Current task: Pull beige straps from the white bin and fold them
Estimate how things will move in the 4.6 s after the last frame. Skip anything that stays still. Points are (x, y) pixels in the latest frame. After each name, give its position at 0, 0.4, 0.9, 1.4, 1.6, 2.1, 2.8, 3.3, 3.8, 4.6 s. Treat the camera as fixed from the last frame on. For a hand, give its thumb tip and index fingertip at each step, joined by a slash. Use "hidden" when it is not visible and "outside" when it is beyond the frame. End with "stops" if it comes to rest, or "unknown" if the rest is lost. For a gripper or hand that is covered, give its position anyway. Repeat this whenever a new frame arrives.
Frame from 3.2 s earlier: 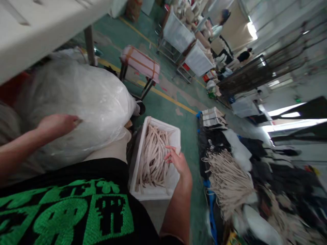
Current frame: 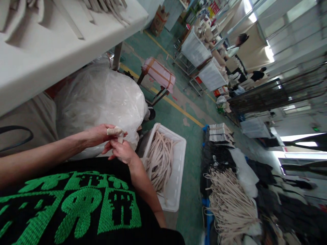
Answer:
beige strap: (120, 139) (120, 139) (120, 138) (120, 136) (127, 128) (121, 127) (124, 133) (125, 134) (126, 138) (142, 141)
right hand: (105, 137)/(106, 147) (117, 145)/(113, 151) (118, 144)/(115, 150) (118, 144)/(114, 154) (122, 137)/(116, 146) (121, 134)/(114, 144) (124, 139)/(123, 134) (125, 140)/(119, 146) (120, 147)/(116, 153) (135, 150)/(123, 165)

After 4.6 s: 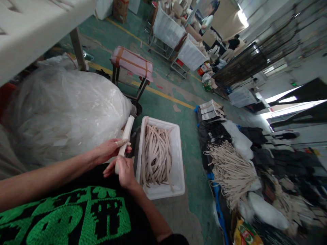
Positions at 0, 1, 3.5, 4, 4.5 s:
beige strap: (125, 140) (115, 141) (115, 161) (97, 155) (88, 146)
left hand: (128, 141)/(129, 146) (122, 136)/(121, 140) (66, 126)/(78, 128) unknown
right hand: (118, 151)/(108, 171) (106, 147)/(100, 160) (147, 127)/(142, 129) (92, 142)/(89, 151) (89, 146)/(91, 145)

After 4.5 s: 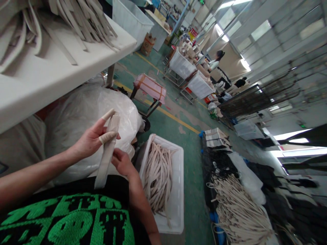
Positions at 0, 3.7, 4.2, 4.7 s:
clear plastic strip: hidden (87, 136) (104, 154) (113, 138)
left hand: (117, 132)/(114, 113) (89, 137)/(85, 141) (100, 164)/(101, 167) (97, 150)/(93, 158)
right hand: (105, 155)/(106, 154) (143, 175)/(141, 176) (111, 144)/(97, 151) (145, 113)/(137, 114)

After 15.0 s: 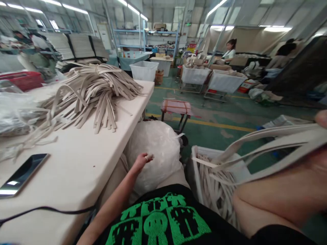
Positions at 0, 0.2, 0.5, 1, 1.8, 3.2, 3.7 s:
bunch of beige straps: hidden (297, 144) (189, 163) (171, 162) (162, 154) (182, 165) (168, 169)
clear plastic strip: (150, 157) (146, 150) (145, 148) (149, 150) (154, 165) (142, 152) (146, 152)
left hand: (156, 154)/(152, 157) (150, 151)/(148, 153) (148, 151)/(145, 152) (151, 156)/(150, 156) (159, 165)/(156, 168) (147, 151)/(145, 153) (150, 152)/(151, 155)

